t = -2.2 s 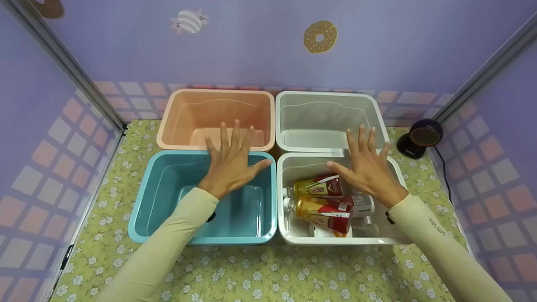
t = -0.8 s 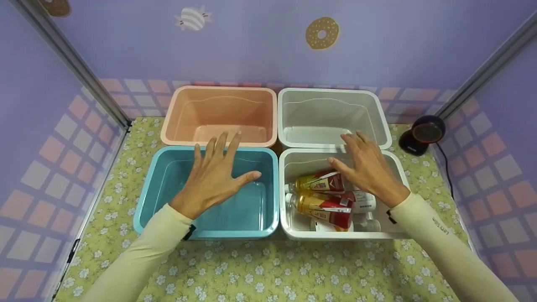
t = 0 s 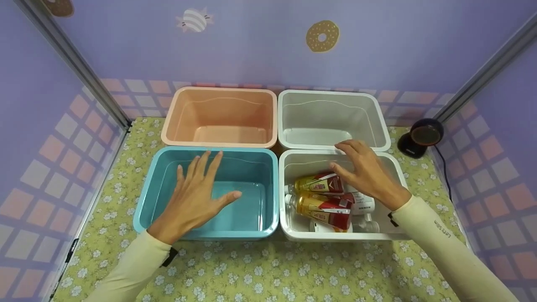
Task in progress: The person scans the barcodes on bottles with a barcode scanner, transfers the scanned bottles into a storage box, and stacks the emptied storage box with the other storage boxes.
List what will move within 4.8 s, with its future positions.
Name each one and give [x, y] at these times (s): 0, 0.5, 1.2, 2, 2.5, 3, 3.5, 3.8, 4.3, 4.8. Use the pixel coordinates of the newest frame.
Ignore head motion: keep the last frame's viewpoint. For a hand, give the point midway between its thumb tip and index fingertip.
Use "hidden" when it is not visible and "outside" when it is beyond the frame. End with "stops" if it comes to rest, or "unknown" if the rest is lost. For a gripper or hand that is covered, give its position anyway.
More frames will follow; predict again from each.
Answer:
left hand: [228, 169] [211, 179] [189, 190] [163, 202] [159, 205] [154, 207] stops
right hand: [329, 152] [328, 157] [325, 160] [325, 164] [322, 169] [319, 175] [313, 182] [310, 190] [308, 201] [306, 209]

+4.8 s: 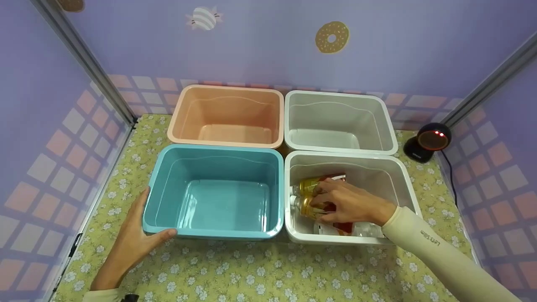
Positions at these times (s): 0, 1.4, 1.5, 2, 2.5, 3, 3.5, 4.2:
amber tea bottle with red-yellow label and white cap: [326, 211] [325, 208] [325, 208] [325, 207] [325, 205] [326, 197] [332, 188] [348, 173]
right hand: [311, 211] [312, 210] [311, 210] [312, 204] [318, 203] [324, 194] [334, 184] [347, 172]

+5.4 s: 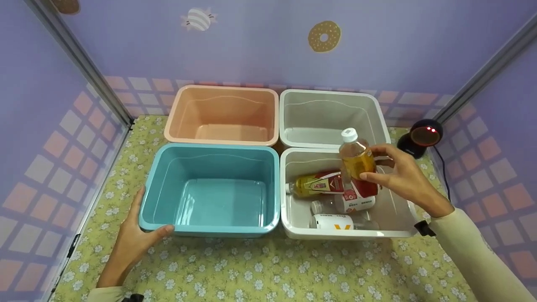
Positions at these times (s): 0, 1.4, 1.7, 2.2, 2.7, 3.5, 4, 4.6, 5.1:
amber tea bottle with red-yellow label and white cap: [358, 164] [386, 157] [391, 156] [397, 153] [406, 152] [420, 152] [427, 152] [432, 152] [435, 153]
right hand: [360, 160] [389, 156] [394, 153] [401, 152] [408, 151] [422, 151] [429, 151] [433, 152] [437, 153]

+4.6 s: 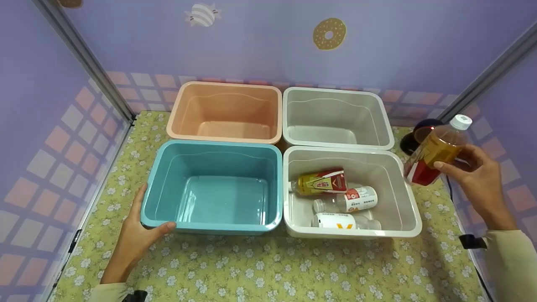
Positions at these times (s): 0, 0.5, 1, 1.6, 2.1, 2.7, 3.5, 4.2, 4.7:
amber tea bottle with red-yellow label and white cap: [436, 152] [439, 153] [440, 155] [440, 159] [438, 161] stops
right hand: [438, 152] [441, 153] [441, 155] [441, 159] [438, 162] [437, 164] [438, 163] [433, 163] [432, 164]

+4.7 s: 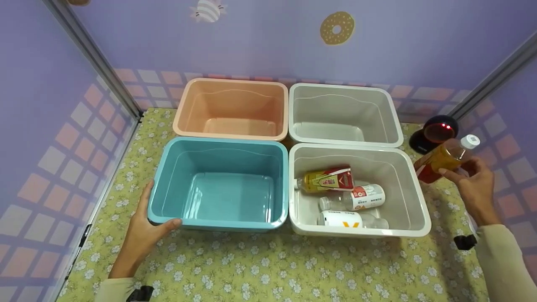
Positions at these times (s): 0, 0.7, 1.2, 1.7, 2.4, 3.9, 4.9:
right hand: [443, 162] [442, 161] [446, 158] [445, 155] [446, 152] [445, 150] [442, 146]

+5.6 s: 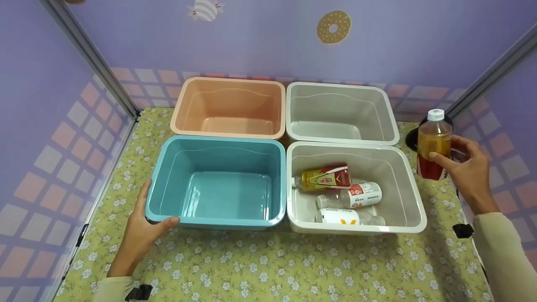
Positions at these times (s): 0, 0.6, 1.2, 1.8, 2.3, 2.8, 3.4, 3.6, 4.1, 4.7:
amber tea bottle with red-yellow label and white cap: [434, 146] [429, 145] [424, 145] [419, 142] [417, 140] [415, 138] [410, 135] [408, 134] [403, 130] [398, 126]
right hand: [436, 143] [431, 141] [426, 139] [422, 138] [420, 135] [416, 133] [410, 131] [408, 130] [402, 128] [398, 126]

